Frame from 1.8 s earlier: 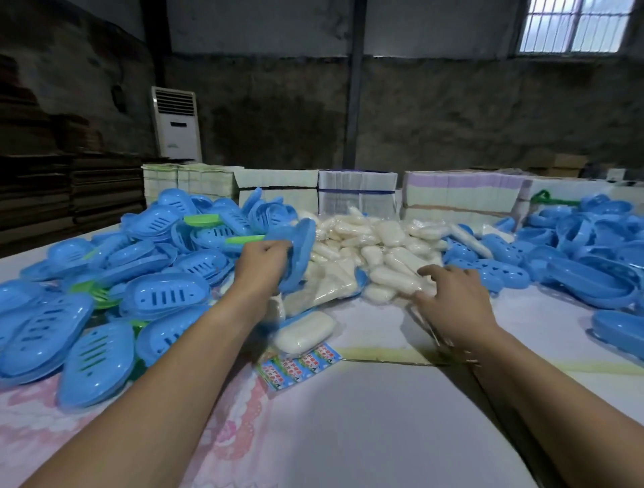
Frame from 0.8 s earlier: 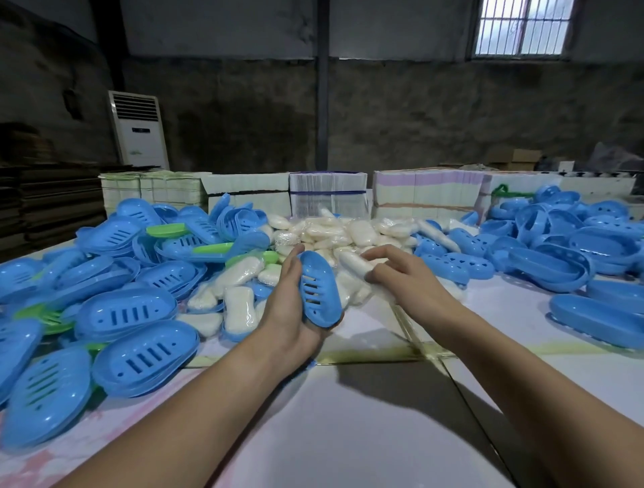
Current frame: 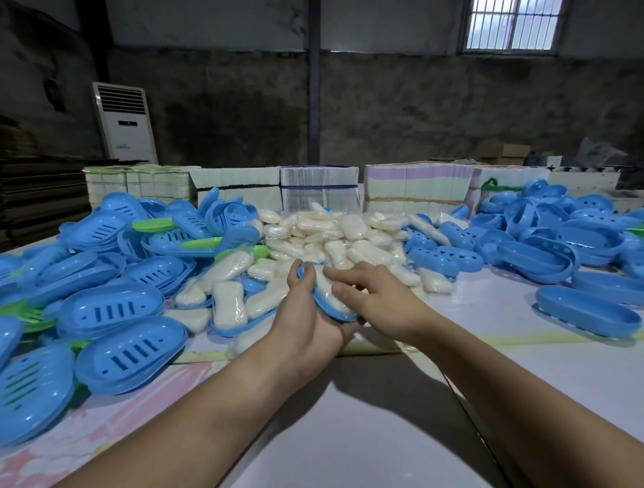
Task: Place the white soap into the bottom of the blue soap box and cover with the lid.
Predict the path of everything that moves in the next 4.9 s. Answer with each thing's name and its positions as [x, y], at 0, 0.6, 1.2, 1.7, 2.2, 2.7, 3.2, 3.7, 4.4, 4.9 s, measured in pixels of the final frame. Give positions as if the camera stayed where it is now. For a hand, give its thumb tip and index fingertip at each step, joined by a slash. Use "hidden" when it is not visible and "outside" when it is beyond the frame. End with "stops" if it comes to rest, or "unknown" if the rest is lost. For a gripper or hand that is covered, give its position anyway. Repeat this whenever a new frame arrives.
blue slotted soap box base: [328, 305] [328, 310] [329, 311] [330, 309] [338, 315] [320, 295] [324, 287] [332, 280] [333, 288] [333, 294]
wrapped white soap bar: [330, 289] [332, 294] [335, 295] [336, 293] [332, 284] [328, 276] [325, 267] hidden hidden hidden
blue perforated soap box lid: [587, 310] [587, 310] [543, 296] [431, 253] [374, 300] [344, 297] [349, 283] [348, 283] [346, 285] [346, 294]
left hand: [315, 265]/[327, 257] [328, 274]/[328, 260] [330, 268]/[338, 268] [327, 265]/[337, 267] [355, 273]/[389, 292] [333, 260]/[312, 249] [325, 265]/[322, 240] [339, 262]/[340, 240] [333, 263]/[337, 248] [330, 266]/[331, 257]
right hand: [334, 282]/[322, 267] [477, 279]/[476, 274] [465, 287]/[463, 269] [435, 237]/[422, 203] [371, 266]/[356, 251] [337, 264]/[341, 284] [343, 276]/[345, 253] [352, 271]/[344, 254] [351, 272]/[343, 259] [351, 277]/[341, 262]

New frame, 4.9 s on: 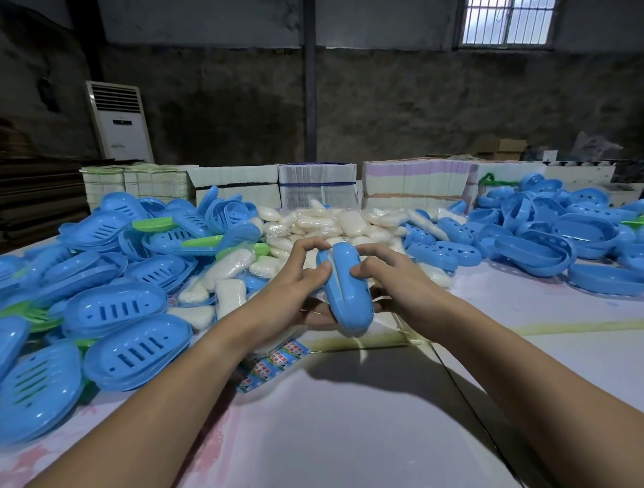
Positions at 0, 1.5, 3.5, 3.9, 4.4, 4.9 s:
left hand: [332, 262]/[333, 253] [340, 265]/[337, 252] [340, 283]/[351, 278] [334, 294]/[351, 287] [269, 265]/[282, 263] [184, 294]/[192, 278]
right hand: [352, 272]/[342, 258] [349, 266]/[338, 250] [552, 251]/[556, 242] [356, 260]/[351, 256] [342, 299]/[331, 295] [335, 309]/[325, 305]

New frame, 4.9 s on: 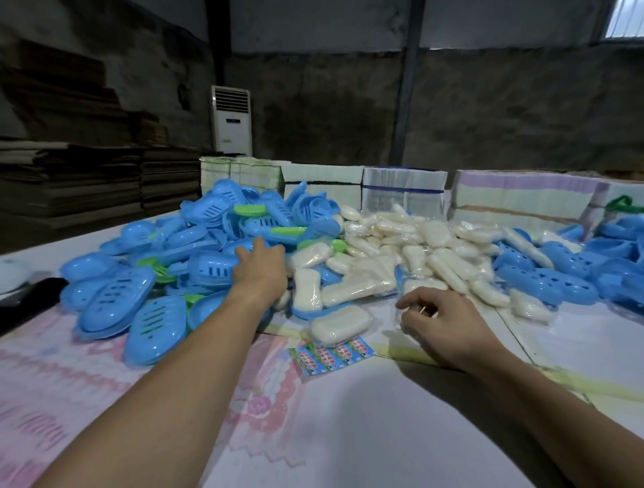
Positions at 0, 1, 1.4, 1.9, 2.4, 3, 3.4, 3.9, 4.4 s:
blue slotted soap box base: [214, 269] [356, 289] [357, 283] [380, 294] [373, 304] [377, 307] [391, 303] [404, 318] [400, 304]
wrapped white soap bar: [421, 294] [418, 301] [420, 301] [404, 285] [390, 296] [388, 294] [391, 291] [400, 309] [390, 297]
blue perforated soap box lid: [529, 285] [529, 285] [529, 285] [529, 285] [529, 285] [529, 285] [529, 285] [514, 290] [525, 276]
left hand: [267, 274]/[276, 262] [363, 291]/[349, 266] [361, 289]/[355, 237] [373, 257]/[375, 240] [381, 267]/[385, 251] [395, 280]/[395, 261] [395, 280]/[399, 269] [409, 276]/[414, 273] [398, 271]/[400, 264]
right hand: [407, 317]/[397, 311] [405, 313]/[408, 289] [396, 321]/[399, 306] [404, 295]/[395, 279] [385, 325]/[379, 280] [383, 313]/[381, 284] [507, 297]/[530, 266] [508, 296]/[524, 280] [521, 281]/[549, 272]

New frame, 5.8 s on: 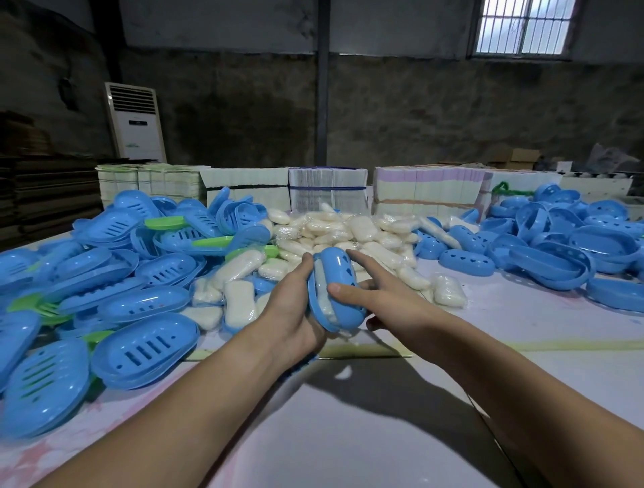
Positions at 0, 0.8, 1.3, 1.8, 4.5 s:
wrapped white soap bar: [322, 289] [325, 275] hidden hidden hidden
left hand: [313, 252]/[350, 268] [322, 247]/[331, 238] [329, 248]/[335, 237] [324, 247]/[333, 238] [314, 252]/[344, 269]
right hand: [328, 283]/[341, 245] [329, 277]/[348, 233] [326, 286]/[347, 238] [322, 286]/[341, 243] [518, 238]/[512, 230]

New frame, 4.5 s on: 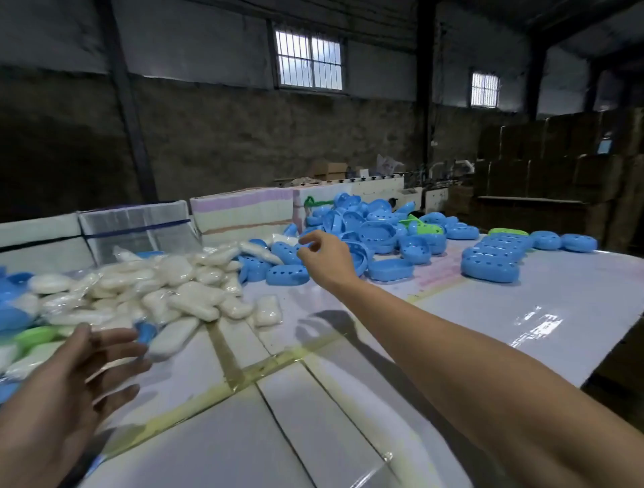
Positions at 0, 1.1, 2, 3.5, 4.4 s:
wrapped white soap bar: [234, 307] [234, 307] hidden [209, 327] [100, 355]
left hand: [79, 326]/[132, 332] outside [75, 372]/[50, 356] [105, 357]/[81, 325] [52, 313]/[112, 326]
right hand: [301, 249]/[298, 243] [132, 386]/[119, 386] [180, 329]/[172, 326] [203, 341]/[205, 310] [95, 372]/[78, 348]

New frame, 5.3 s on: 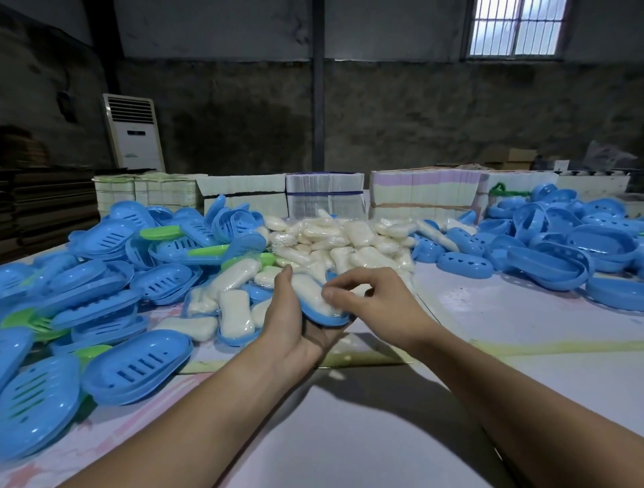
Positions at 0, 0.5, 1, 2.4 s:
blue slotted soap box base: [322, 312] [329, 310] [338, 317] [324, 305]
wrapped white soap bar: [316, 294] [328, 294] [338, 300] hidden
blue perforated soap box lid: [465, 265] [455, 263] [452, 270] [339, 303]
left hand: [297, 259]/[338, 275] [308, 255]/[340, 275] [318, 257]/[341, 276] [301, 254]/[343, 273]
right hand: [322, 290]/[321, 292] [441, 278]/[455, 257] [439, 276]/[459, 268] [329, 289]/[337, 256]

